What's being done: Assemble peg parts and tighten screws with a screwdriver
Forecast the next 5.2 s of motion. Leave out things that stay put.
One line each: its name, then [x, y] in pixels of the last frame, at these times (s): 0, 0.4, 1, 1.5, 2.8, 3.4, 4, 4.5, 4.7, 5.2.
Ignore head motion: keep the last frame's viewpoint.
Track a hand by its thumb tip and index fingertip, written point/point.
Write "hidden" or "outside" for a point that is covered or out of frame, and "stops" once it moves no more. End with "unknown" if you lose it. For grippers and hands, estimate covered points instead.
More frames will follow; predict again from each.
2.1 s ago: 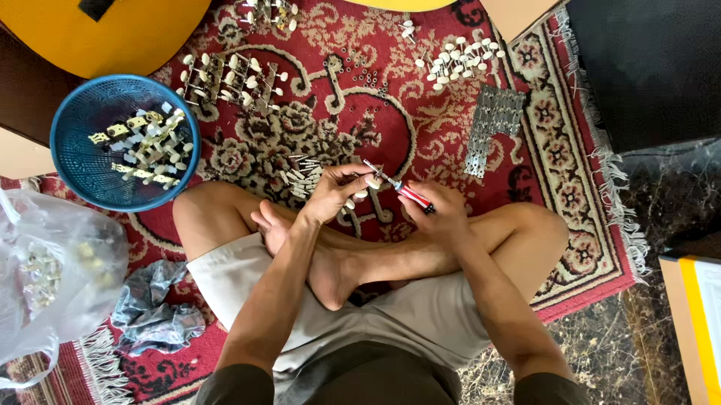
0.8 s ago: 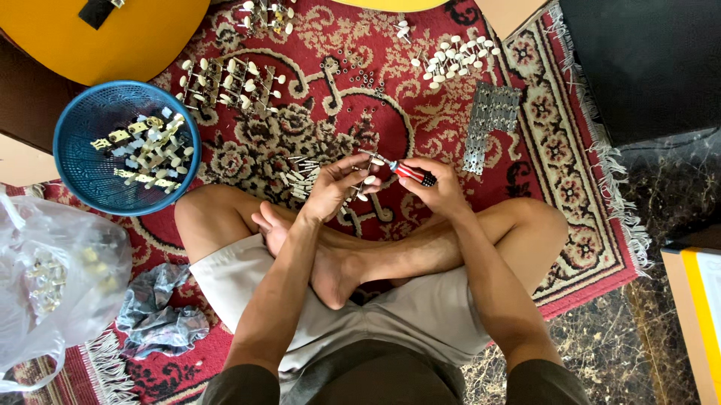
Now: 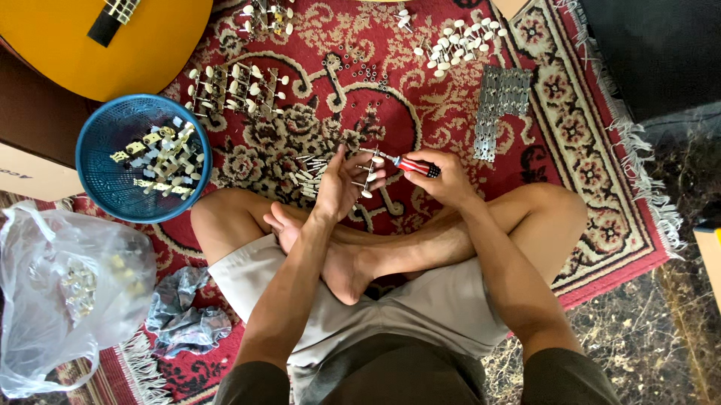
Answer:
red and white striped screwdriver: [410, 165] [411, 165] [402, 180] [403, 176] [401, 172] stops
metal tuner strip with three white pegs: [371, 172] [372, 176] [360, 179] stops
left hand: [340, 146]/[375, 157] [345, 144]/[380, 159] [366, 156]/[368, 156] [367, 158]/[367, 159] [348, 147]/[364, 154] stops
right hand: [402, 175]/[404, 157] [406, 176]/[406, 159] [404, 176]/[399, 185] [403, 183]/[398, 171] [399, 183]/[405, 168] [397, 182]/[406, 167] [403, 176]/[409, 164] [405, 176]/[406, 162] [404, 176]/[402, 161] [402, 177]/[399, 163]

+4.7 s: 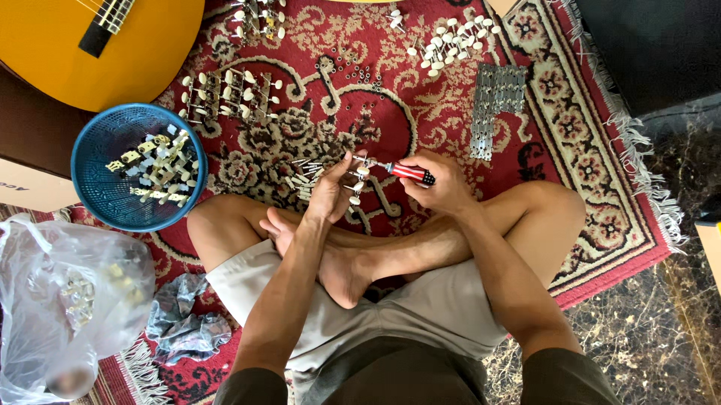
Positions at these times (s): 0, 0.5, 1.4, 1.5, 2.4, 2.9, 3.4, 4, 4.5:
metal tuner strip with three white pegs: [359, 182] [358, 182] [357, 182] [357, 182] [372, 188] [352, 154] [356, 160] [378, 177] [371, 176]
left hand: [349, 154]/[363, 152] [348, 153]/[363, 152] [352, 155]/[368, 163] [354, 155]/[370, 162] [371, 162]/[382, 177] [365, 164]/[364, 151] [368, 166]/[356, 149] [379, 176]/[381, 162] [376, 173]/[376, 160]
right hand: [400, 179]/[398, 164] [399, 179]/[395, 166] [400, 168]/[401, 153] [400, 172]/[403, 160] [386, 177]/[388, 171] [373, 155]/[380, 160] [382, 161]/[384, 160] [384, 169]/[385, 158] [380, 166]/[377, 155]

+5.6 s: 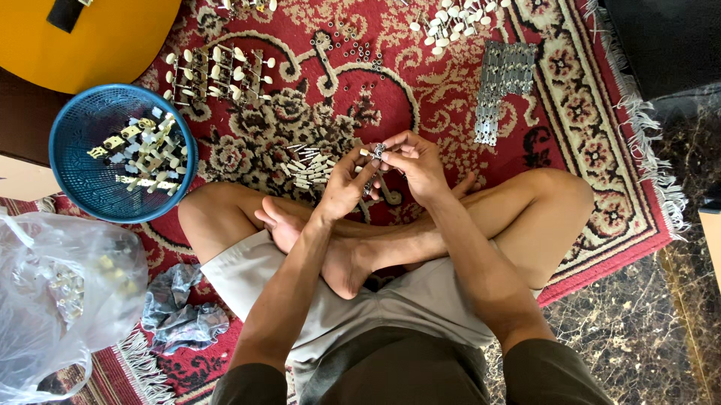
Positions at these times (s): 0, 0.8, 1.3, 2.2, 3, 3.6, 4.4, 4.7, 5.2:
left hand: [377, 163]/[381, 148] [375, 163]/[377, 148] [374, 163]/[376, 147] [370, 160]/[375, 146] [371, 161]/[379, 153] [369, 160]/[377, 147] [377, 164]/[385, 150] [382, 167]/[390, 160] [369, 157]/[373, 142]
right hand: [381, 156]/[383, 145] [380, 158]/[383, 147] [380, 158]/[386, 146] [377, 161]/[378, 152] [366, 153]/[366, 154] [362, 153]/[364, 140] [366, 154]/[366, 141] [369, 156]/[369, 140] [400, 183]/[406, 157]

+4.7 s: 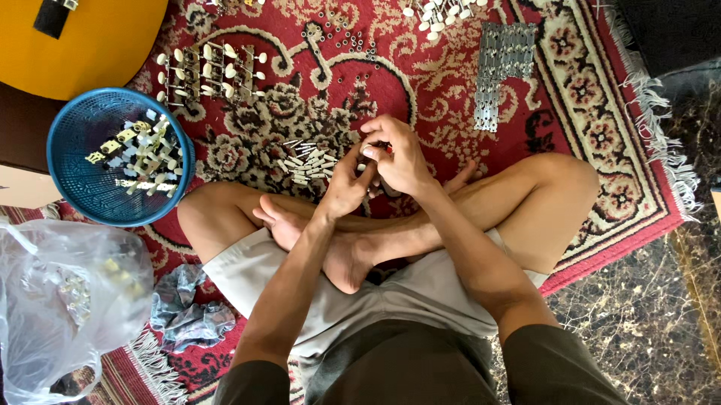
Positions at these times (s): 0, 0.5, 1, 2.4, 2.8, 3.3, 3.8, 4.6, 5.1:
red and white striped screwdriver: hidden [391, 151] [405, 157] [392, 162] [394, 161] [397, 158] [395, 162] stops
metal tuner strip with three white pegs: [367, 164] [363, 157] [352, 151] [354, 154] [353, 153] [354, 153] [354, 155] [355, 160] [358, 162]
left hand: [376, 158]/[385, 151] [364, 149]/[368, 133] [354, 143]/[348, 124] [356, 148]/[349, 122] [354, 148]/[348, 123] [356, 149]/[343, 115] [354, 151]/[364, 132] [359, 159]/[373, 134] [361, 155]/[376, 133]
right hand: [364, 148]/[363, 132] [398, 174]/[403, 147] [405, 166]/[400, 144] [386, 167]/[396, 154] [391, 170]/[402, 154] [391, 162]/[395, 150] [388, 171]/[396, 159] [390, 167]/[388, 156] [390, 169]/[392, 153]

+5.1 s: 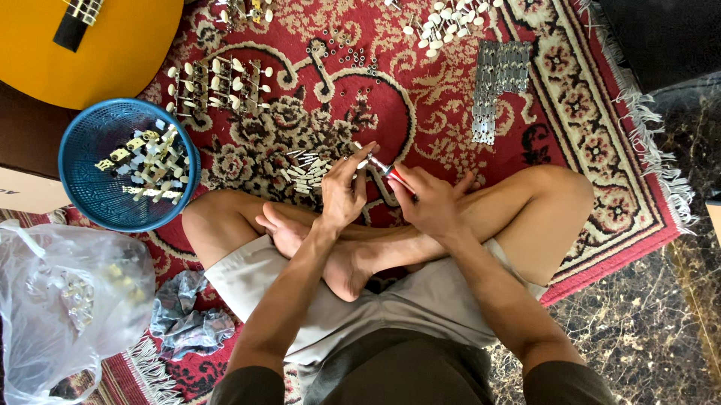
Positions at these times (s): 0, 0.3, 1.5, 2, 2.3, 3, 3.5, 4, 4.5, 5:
left hand: [362, 167]/[377, 146] [361, 170]/[380, 148] [361, 174]/[362, 142] [359, 172]/[362, 140] [358, 172]/[361, 141] [358, 171]/[360, 142] [356, 171]/[360, 143] [358, 170]/[362, 143] [358, 170]/[361, 144] [362, 170]/[368, 147]
right hand: [390, 181]/[392, 165] [393, 191]/[400, 173] [392, 187]/[393, 182] [396, 192]/[404, 179] [394, 189]/[402, 177] [396, 186]/[399, 180] [394, 191]/[404, 176] [399, 187]/[400, 181] [396, 190]/[403, 179] [396, 184]/[399, 175]

